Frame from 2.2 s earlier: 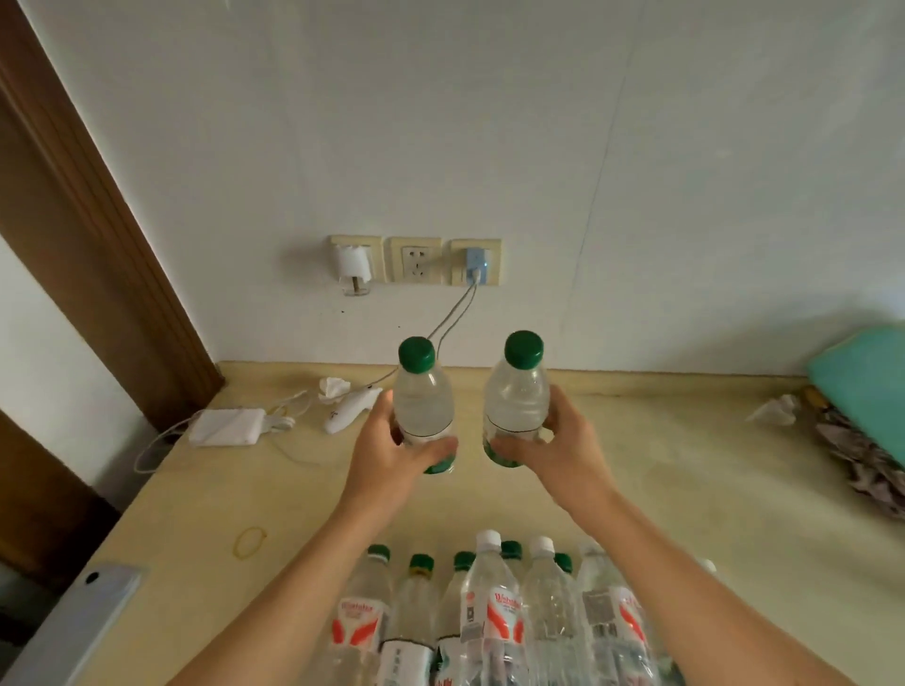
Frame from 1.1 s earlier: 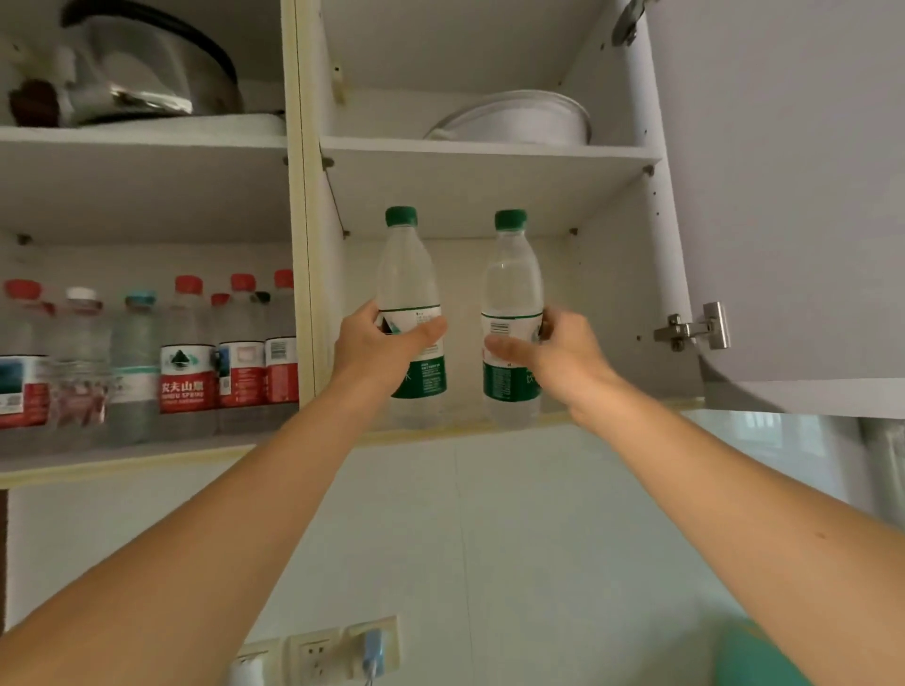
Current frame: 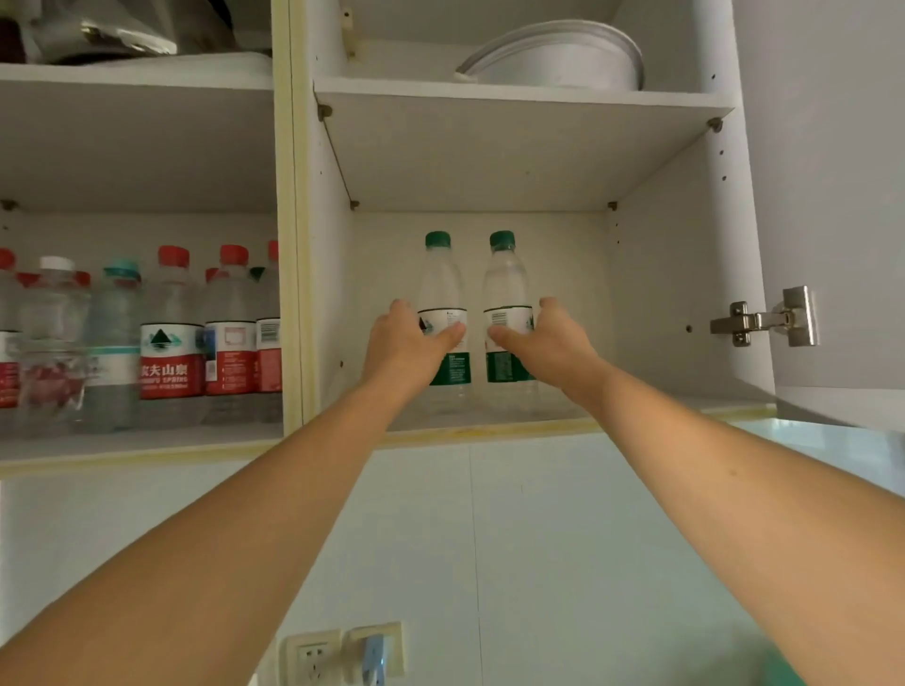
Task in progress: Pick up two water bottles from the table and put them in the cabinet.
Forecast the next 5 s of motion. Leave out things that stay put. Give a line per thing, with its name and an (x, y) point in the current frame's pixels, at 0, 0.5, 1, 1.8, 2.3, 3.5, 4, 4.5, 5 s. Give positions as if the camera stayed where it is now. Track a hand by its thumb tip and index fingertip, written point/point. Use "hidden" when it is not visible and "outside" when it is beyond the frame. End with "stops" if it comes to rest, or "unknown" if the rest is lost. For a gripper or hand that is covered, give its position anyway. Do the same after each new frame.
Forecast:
white-capped water bottle with red and white label: outside outside outside outside outside outside outside (446, 663) (456, 273)
clear unlabelled bottle with white cap: outside outside outside outside outside outside outside (597, 650) (630, 260)
left hand: (458, 320)/(417, 305) (416, 476)/(418, 464) outside outside outside outside outside outside/(443, 636) (508, 276)/(465, 257)
right hand: (494, 326)/(523, 313) (488, 544)/(484, 527) outside outside outside outside outside (562, 656)/(594, 549) (627, 203)/(645, 186)

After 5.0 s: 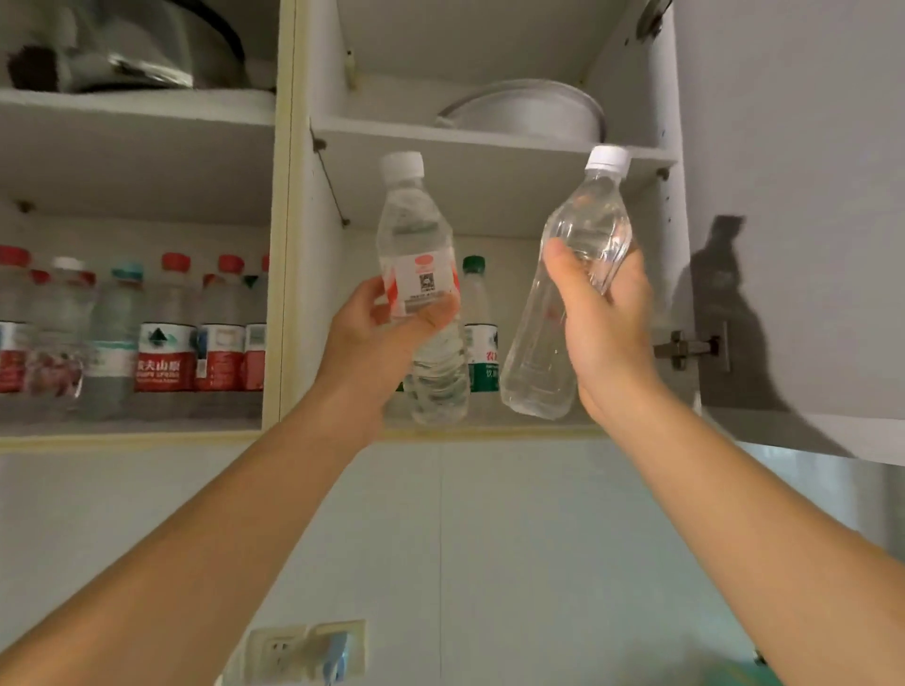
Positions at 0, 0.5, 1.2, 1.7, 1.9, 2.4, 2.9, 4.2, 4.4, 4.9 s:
white-capped water bottle with red and white label: (423, 290) (452, 323) (475, 329) stops
clear unlabelled bottle with white cap: (568, 287) (532, 336) (535, 340) (541, 330) stops
left hand: (457, 297)/(426, 278) (475, 331)/(457, 317) (494, 359)/(463, 346) (476, 363)/(454, 334) (483, 354)/(471, 335) (512, 655)/(504, 625) outside outside outside outside
right hand: (554, 243)/(576, 228) (514, 314)/(529, 293) (528, 368)/(543, 337) (545, 377)/(564, 343) (573, 385)/(560, 361) outside/(560, 672) outside outside outside outside

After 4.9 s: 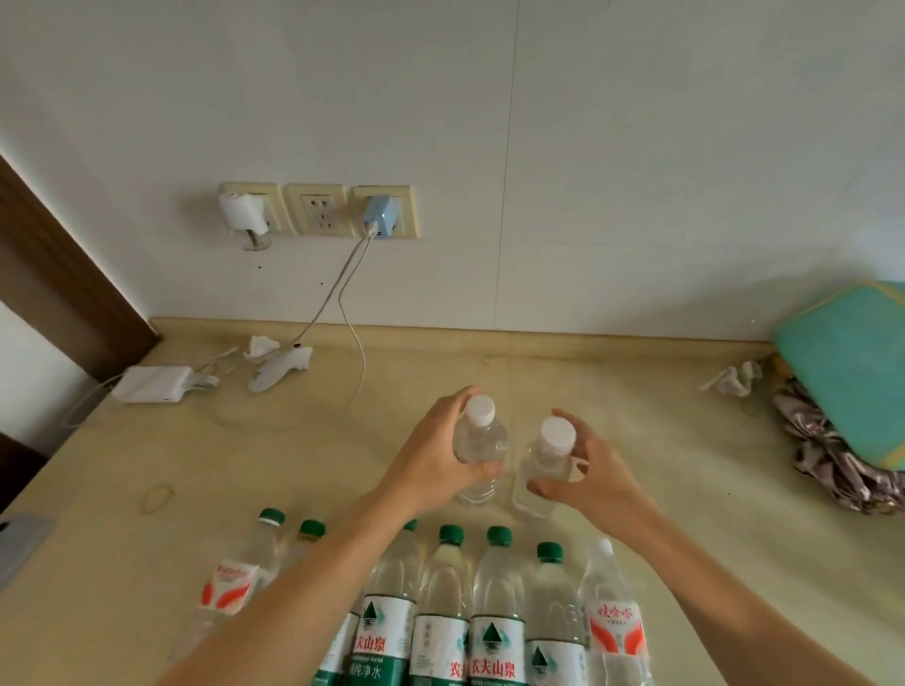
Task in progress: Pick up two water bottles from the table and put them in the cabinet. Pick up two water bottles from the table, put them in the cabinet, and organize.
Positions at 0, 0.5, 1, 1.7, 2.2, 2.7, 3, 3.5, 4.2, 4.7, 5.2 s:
white-capped water bottle with red and white label: (479, 450) (480, 446) (463, 402) hidden hidden hidden outside outside outside stops
clear long-necked bottle with wide white cap: (546, 467) (550, 463) (577, 430) hidden hidden hidden hidden outside outside stops
left hand: (509, 465)/(482, 392) (504, 477)/(469, 438) (496, 433)/(462, 383) unknown
right hand: (526, 487)/(545, 419) (524, 508)/(546, 451) (544, 448)/(582, 403) unknown

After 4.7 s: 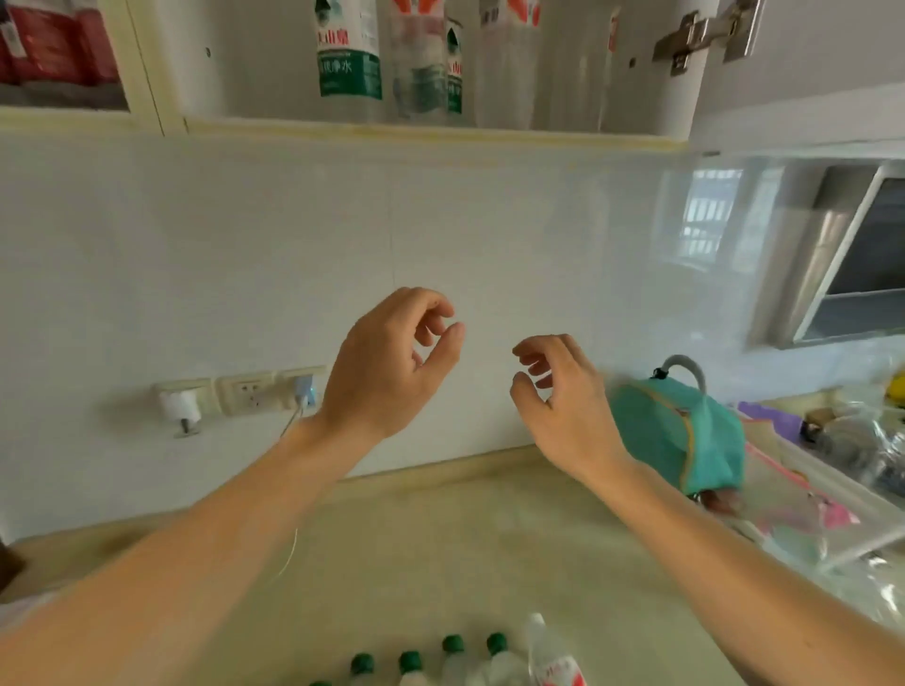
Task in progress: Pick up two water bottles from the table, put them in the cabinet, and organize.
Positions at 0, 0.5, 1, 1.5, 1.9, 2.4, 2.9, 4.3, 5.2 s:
green-capped water bottle with green and white label: (505, 665) (505, 665) (505, 665) (558, 683) (561, 680) (559, 533) (549, 538) (494, 374) outside
white-capped water bottle with red and white label: (552, 658) (552, 658) outside (601, 681) (600, 682) (584, 546) (575, 543) (585, 379) outside
left hand: (454, 323)/(449, 315) (487, 616)/(469, 596) (511, 647)/(496, 646) (501, 623)/(492, 631) (521, 630)/(506, 636) (516, 531)/(510, 508) (516, 545)/(508, 518) (508, 408)/(471, 368) outside
right hand: (519, 377)/(512, 353) (535, 604)/(531, 583) (539, 681)/(549, 658) (556, 652)/(569, 641) (545, 653)/(563, 649) (551, 562)/(556, 529) (544, 565)/(554, 529) (541, 421)/(560, 390) outside

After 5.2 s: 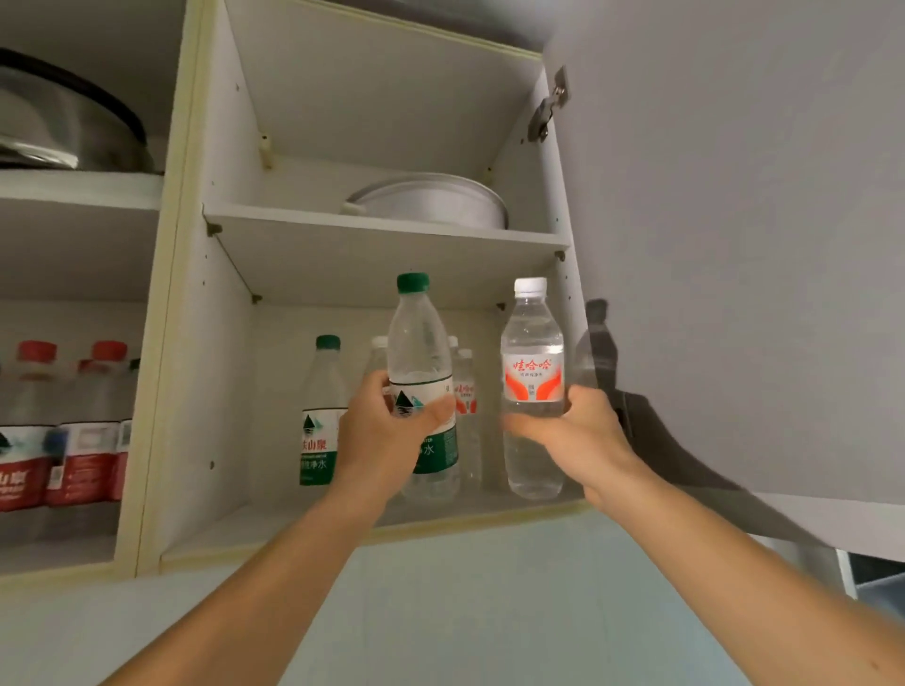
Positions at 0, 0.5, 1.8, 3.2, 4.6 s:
green-capped water bottle with green and white label: (324, 421) (324, 421) (331, 422) (282, 430) (276, 427)
white-capped water bottle with red and white label: (376, 371) (376, 371) (384, 413) (319, 421) (309, 419)
green-capped water bottle with green and white label: (423, 389) (449, 421) (460, 416) stops
white-capped water bottle with red and white label: (533, 390) (525, 410) (520, 405) stops
left hand: (450, 396)/(417, 373) (467, 413)/(447, 408) (363, 456)/(319, 401) (256, 466)/(277, 383) (274, 444)/(278, 384)
right hand: (496, 415)/(523, 397) (505, 433)/(526, 416) (373, 454)/(389, 405) (323, 477)/(320, 385) (318, 441)/(320, 380)

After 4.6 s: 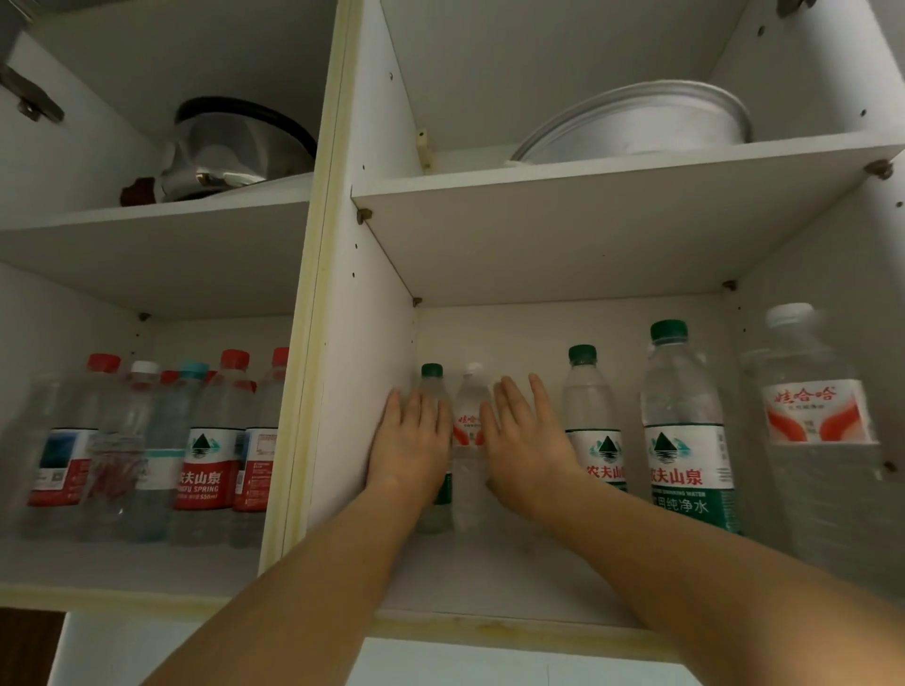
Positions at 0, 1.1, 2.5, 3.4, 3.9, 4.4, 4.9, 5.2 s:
green-capped water bottle with green and white label: (593, 438) (619, 448) (526, 446) (523, 446) (520, 436) stops
white-capped water bottle with red and white label: (471, 438) (487, 430) stops
white-capped water bottle with red and white label: hidden (718, 420) (718, 420) (718, 420) (718, 420) (734, 452) (698, 454) (694, 452)
green-capped water bottle with green and white label: (686, 446) (659, 449) (567, 448) (568, 445) (590, 442) stops
white-capped water bottle with red and white label: (820, 446) (820, 446) (820, 446) (820, 446) (820, 446) (836, 452) (850, 453) (851, 451)
left hand: (434, 465)/(438, 394) (627, 472)/(563, 390) (537, 506)/(520, 386) (541, 482)/(523, 393) (669, 423)/(608, 363) (721, 472)/(626, 395) (663, 487)/(618, 393) (659, 510)/(664, 385)
right hand: (484, 466)/(484, 390) (648, 512)/(698, 386) (578, 515)/(561, 392) (555, 490)/(549, 403) (745, 432)/(761, 364) (791, 509)/(872, 381) (811, 516)/(903, 381) (805, 511)/outside

